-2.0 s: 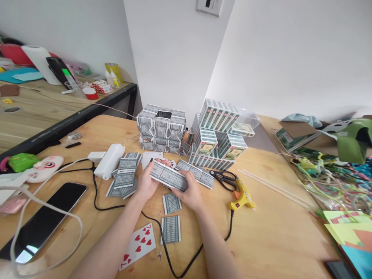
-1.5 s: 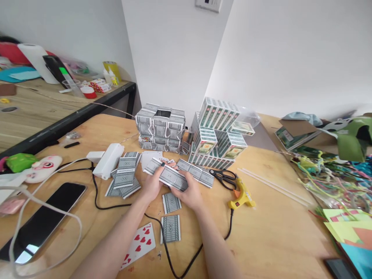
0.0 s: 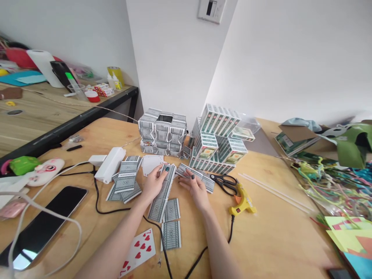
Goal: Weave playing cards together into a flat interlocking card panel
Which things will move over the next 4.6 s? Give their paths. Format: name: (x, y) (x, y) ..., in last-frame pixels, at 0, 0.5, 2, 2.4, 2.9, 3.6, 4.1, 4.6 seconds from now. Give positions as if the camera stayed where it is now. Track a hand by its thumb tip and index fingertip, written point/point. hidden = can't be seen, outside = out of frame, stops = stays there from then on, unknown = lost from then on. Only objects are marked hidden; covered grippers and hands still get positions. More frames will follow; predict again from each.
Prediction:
long strip of folded playing cards: (162, 193) (163, 195) (165, 199) (165, 199) (165, 199) (159, 185) (159, 177) (155, 175)
black-suit playing card: (185, 175) (186, 176) (185, 184) (184, 184) (184, 185) (170, 161) (169, 157) (166, 156)
black-suit playing card: hidden hidden hidden hidden hidden (172, 174) (173, 174) (184, 171)
left hand: (168, 171)/(167, 165) (167, 172)/(168, 166) (170, 176)/(171, 169) (170, 176)/(171, 169) (170, 176)/(172, 170) (160, 168)/(162, 164) (161, 167)/(161, 161) (154, 163)/(155, 159)
right hand: (192, 177)/(186, 171) (186, 183)/(190, 170) (185, 182)/(182, 174) (184, 181)/(182, 175) (183, 182)/(181, 174) (171, 183)/(176, 167) (177, 174)/(180, 165) (193, 173)/(192, 174)

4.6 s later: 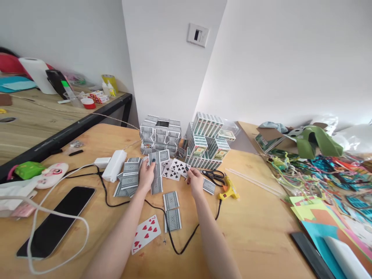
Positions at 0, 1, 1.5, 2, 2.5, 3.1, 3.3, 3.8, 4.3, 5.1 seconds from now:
long strip of folded playing cards: (156, 173) (162, 176) (161, 176) (161, 176) (162, 177) (163, 178) (164, 178) (166, 179) (168, 180) (170, 180)
black-suit playing card: (164, 156) (175, 161) (174, 162) (174, 162) (175, 163) (176, 164) (176, 164) (178, 165) (179, 166) (181, 167)
black-suit playing card: (180, 167) (181, 172) (178, 176) (178, 176) (177, 177) (178, 177) stops
left hand: (155, 162)/(154, 159) (164, 168)/(161, 158) (162, 167)/(160, 157) (163, 166)/(160, 157) (162, 167)/(160, 158) (163, 168)/(160, 159) (163, 169)/(160, 159) (165, 170)/(162, 160) (166, 171)/(163, 160) (169, 171)/(166, 160)
right hand: (188, 169)/(187, 170) (186, 175)/(190, 173) (185, 177)/(187, 173) (184, 177)/(186, 173) (184, 177)/(184, 172) (184, 178)/(184, 172) (184, 178)/(184, 173) (182, 178)/(184, 173) (182, 178)/(185, 179) (181, 179)/(185, 181)

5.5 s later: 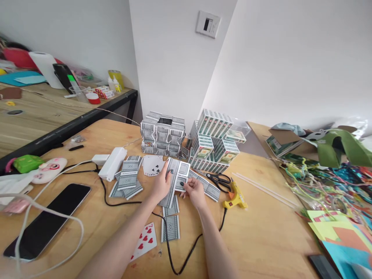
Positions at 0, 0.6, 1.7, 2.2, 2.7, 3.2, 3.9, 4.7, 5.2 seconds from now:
long strip of folded playing cards: (171, 183) (171, 184) (171, 184) (169, 182) (165, 177) (159, 174) (159, 172) stops
black-suit playing card: (184, 169) (184, 169) (184, 169) (184, 168) (177, 161) (170, 157) (170, 156) stops
black-suit playing card: (181, 183) (181, 183) (181, 184) (182, 182) (177, 174) (171, 170) (170, 167) stops
seven of hearts playing card: (143, 241) (143, 241) (143, 241) (143, 241) (143, 241) (137, 245) (184, 169) (180, 180) (180, 180)
left hand: (170, 172)/(168, 161) (170, 172)/(168, 161) (170, 173)/(169, 161) (171, 172)/(168, 161) (166, 168)/(162, 158) (160, 164)/(159, 157) (161, 167)/(165, 161) (160, 166)/(158, 158) (159, 165)/(156, 158)
right hand: (182, 182)/(187, 184) (182, 183)/(187, 185) (182, 183)/(186, 185) (182, 181)/(181, 181) (190, 177)/(193, 186) (144, 256)/(141, 226) (191, 175)/(189, 172) (185, 181)/(187, 173) (185, 181)/(186, 176)

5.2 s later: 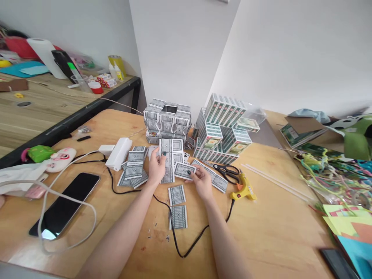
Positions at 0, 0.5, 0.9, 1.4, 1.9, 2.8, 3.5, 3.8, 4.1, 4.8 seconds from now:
black-suit playing card: (178, 157) (179, 159) (179, 157) (179, 158) (177, 159) (180, 160) (183, 162) stops
right hand: (191, 172)/(192, 167) (190, 172)/(190, 167) (193, 170)/(194, 166) (191, 171)/(192, 167) (189, 173)/(187, 168) (186, 173)/(187, 175) (183, 175)/(185, 176) (183, 175)/(186, 176) (183, 175)/(186, 175) (186, 173)/(185, 171)

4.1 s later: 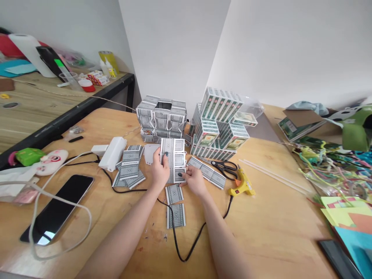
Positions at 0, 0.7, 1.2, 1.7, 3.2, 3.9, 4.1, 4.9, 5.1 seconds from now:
long strip of folded playing cards: (168, 161) (167, 161) (165, 161) (163, 162) (167, 167) stops
black-suit playing card: (180, 146) (180, 144) (177, 144) (175, 145) (181, 152) (183, 154) stops
black-suit playing card: (180, 160) (181, 159) (178, 158) (176, 160) (180, 166) (180, 169) stops
seven of hearts playing card: (180, 175) (182, 174) (180, 173) (176, 174) (179, 182) (178, 185) stops
long strip of folded playing cards: (208, 173) (208, 173) (208, 173) (204, 170) (194, 176) stops
left hand: (165, 157)/(162, 148) (166, 156)/(162, 148) (163, 155)/(159, 148) (162, 154)/(159, 152) (168, 158)/(167, 152) (170, 158)/(170, 152) stops
right hand: (179, 173)/(182, 174) (183, 171)/(182, 170) (190, 166)/(187, 169) (201, 170)/(204, 163) (198, 164)/(197, 164) stops

